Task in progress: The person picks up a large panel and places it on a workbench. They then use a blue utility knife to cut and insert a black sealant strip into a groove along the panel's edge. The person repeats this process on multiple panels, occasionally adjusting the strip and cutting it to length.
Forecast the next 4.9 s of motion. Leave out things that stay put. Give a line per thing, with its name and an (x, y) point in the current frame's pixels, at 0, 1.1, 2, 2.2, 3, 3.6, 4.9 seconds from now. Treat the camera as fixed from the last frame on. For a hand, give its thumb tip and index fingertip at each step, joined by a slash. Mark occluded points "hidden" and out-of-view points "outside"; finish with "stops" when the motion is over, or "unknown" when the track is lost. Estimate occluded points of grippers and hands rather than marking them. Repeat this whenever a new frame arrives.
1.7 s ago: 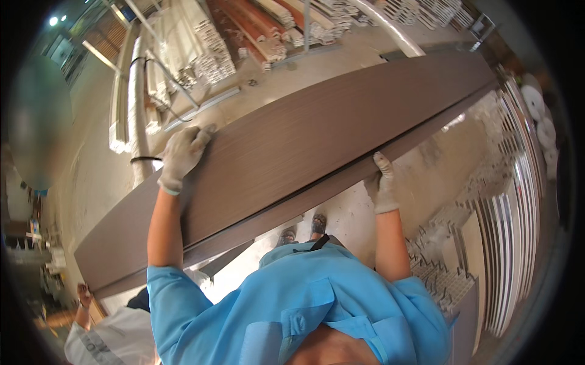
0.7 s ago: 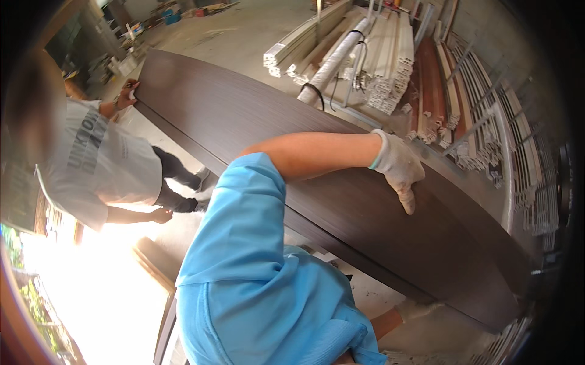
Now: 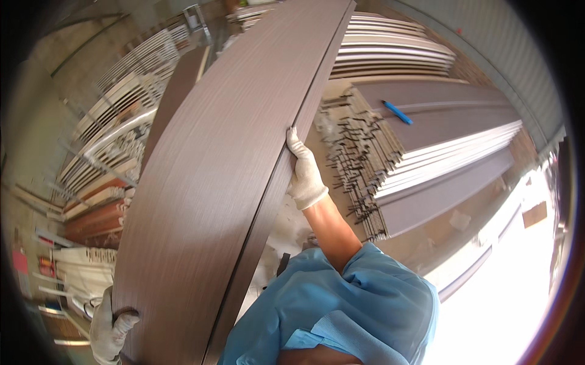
long brown wood-grain panel: (215, 187) (466, 150) (485, 175) (485, 175) (496, 163) (485, 168) (469, 182)
left hand: (138, 319)/(118, 286) (403, 155)/(362, 131) (457, 178)/(438, 172) (460, 179)/(443, 164) (489, 158)/(472, 154) (472, 163)/(458, 159) (449, 185)/(440, 179)
right hand: (292, 124)/(273, 130) (488, 161)/(477, 157) (501, 187)/(494, 183) (499, 188)/(491, 184) (508, 170)/(503, 169) (497, 173)/(491, 176) (483, 184)/(476, 195)

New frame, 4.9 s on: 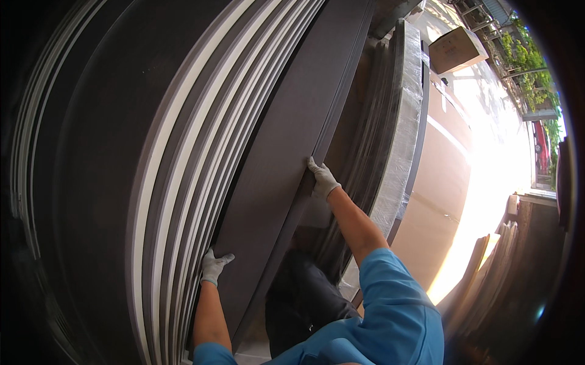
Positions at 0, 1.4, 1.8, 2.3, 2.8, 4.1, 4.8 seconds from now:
long brown wood-grain panel: (274, 178) (248, 241) (215, 314) (210, 339) (210, 340) (211, 346) (211, 346)
blue utility knife: outside outside outside outside outside (105, 344) outside
left hand: (233, 257)/(217, 245) (231, 318)/(244, 317) (231, 325)/(236, 325) (209, 341)/(210, 338) (212, 339)/(213, 337) outside outside
right hand: (309, 155)/(313, 162) (268, 281)/(274, 274) (249, 290)/(251, 281) (244, 299)/(249, 294) (228, 299)/(232, 293) (112, 347)/(102, 338) outside

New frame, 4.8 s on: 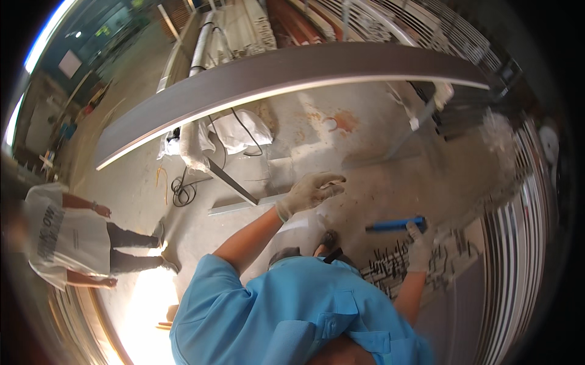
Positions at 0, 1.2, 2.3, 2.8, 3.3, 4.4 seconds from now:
blue utility knife: (397, 224) (396, 171) (461, 111) (455, 72) (483, 98) hidden
black rubber sealant strip: hidden (227, 55) (400, 60) (444, 62) (440, 48) (419, 54)
left hand: (339, 190)/(340, 179) (223, 58)/(224, 59) outside (447, 65)/(446, 63) (434, 46)/(433, 47) (444, 60)/(442, 59)
right hand: (414, 219)/(415, 213) (386, 168)/(389, 168) (460, 108)/(459, 108) (456, 71)/(456, 70) (482, 93)/(482, 91) (457, 57)/(450, 50)

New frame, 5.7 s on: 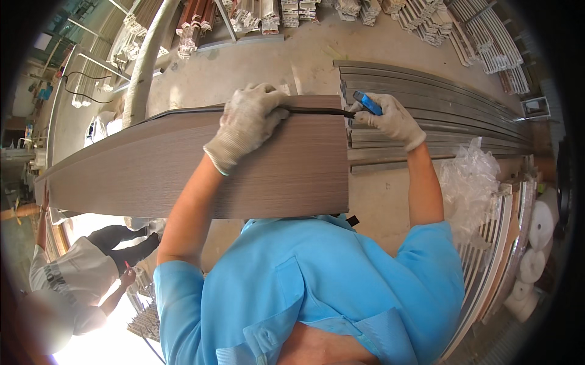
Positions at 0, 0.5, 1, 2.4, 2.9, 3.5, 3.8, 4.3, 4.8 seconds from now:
blue utility knife: (367, 103) (369, 102) (369, 102) (358, 101) (358, 103) (371, 81) (353, 97) (327, 108) (355, 108)
black rubber sealant strip: (187, 110) (199, 108) (202, 110) (205, 108) (207, 110) (210, 116) (195, 114) (203, 120) (204, 124)
left hand: (280, 111)/(283, 102) (327, 126)/(324, 111) (342, 143)/(332, 114) (330, 134)/(324, 115) (336, 146)/(336, 116) (210, 118)/(209, 108) (185, 119)/(182, 114) (198, 122)/(189, 128) (197, 122)/(191, 127)
right hand: (355, 118)/(356, 113) (357, 119)/(355, 116) (358, 121)/(360, 124) (347, 120)/(345, 114) (348, 125)/(345, 122) (368, 90)/(361, 82) (354, 104)/(348, 88) (324, 114)/(324, 105) (353, 115)/(349, 105)

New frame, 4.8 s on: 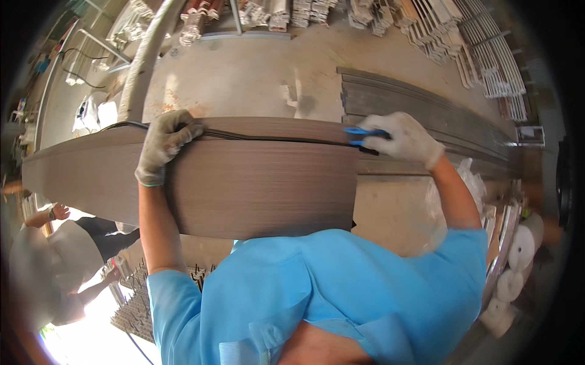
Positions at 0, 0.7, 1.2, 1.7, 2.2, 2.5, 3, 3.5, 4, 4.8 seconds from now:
blue utility knife: (367, 136) (321, 124) (153, 122) (227, 120) (93, 95) (101, 92) (102, 87) (102, 78) (43, 70) (50, 65)
black rubber sealant strip: (210, 133) (131, 130) (128, 127) (129, 134) (142, 122) (136, 125) (137, 122) (147, 117) (149, 112) (146, 119)
left hand: (201, 128)/(194, 133) (110, 128)/(109, 128) (115, 122)/(116, 125) (120, 126)/(117, 130) (129, 121)/(127, 123) (129, 123)/(126, 126) (129, 124)/(132, 119) (136, 116)/(137, 114) (140, 111)/(142, 108) (141, 115)/(146, 108)
right hand: (363, 143)/(361, 132) (322, 134)/(321, 118) (160, 129)/(171, 115) (224, 126)/(224, 110) (94, 107)/(97, 85) (101, 97)/(104, 81) (107, 93)/(103, 77) (105, 87)/(104, 69) (38, 77)/(41, 63) (44, 74)/(48, 51)

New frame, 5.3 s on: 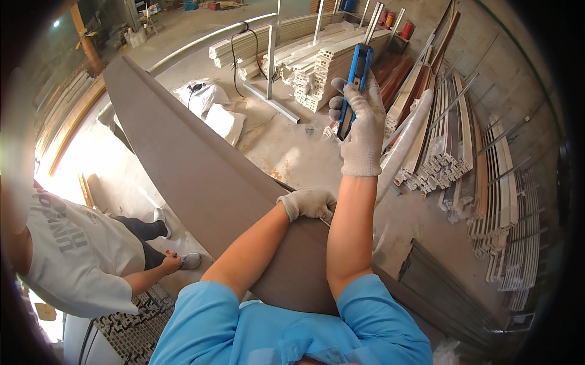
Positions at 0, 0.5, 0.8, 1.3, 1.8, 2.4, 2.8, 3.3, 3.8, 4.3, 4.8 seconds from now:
blue utility knife: (354, 89) (338, 50) (332, 36) (338, 130) (356, 116) (361, 110) (360, 111) (353, 66) (367, 116) (378, 115) (378, 115)
black rubber sealant strip: (327, 224) (345, 233) (345, 232) (339, 226) (339, 230) stops
left hand: (332, 218)/(336, 213) (339, 224)/(332, 219) (340, 223)/(334, 218) (336, 223)/(329, 216) stops
right hand: (349, 87)/(358, 67) (331, 49)/(330, 47) (327, 33)/(323, 36) (337, 121)/(333, 120) (357, 108)/(354, 100) (364, 101)/(359, 93) (367, 102)/(361, 93) (355, 58)/(348, 55) (376, 101)/(368, 92) (389, 102)/(380, 92) (388, 103)/(381, 91)

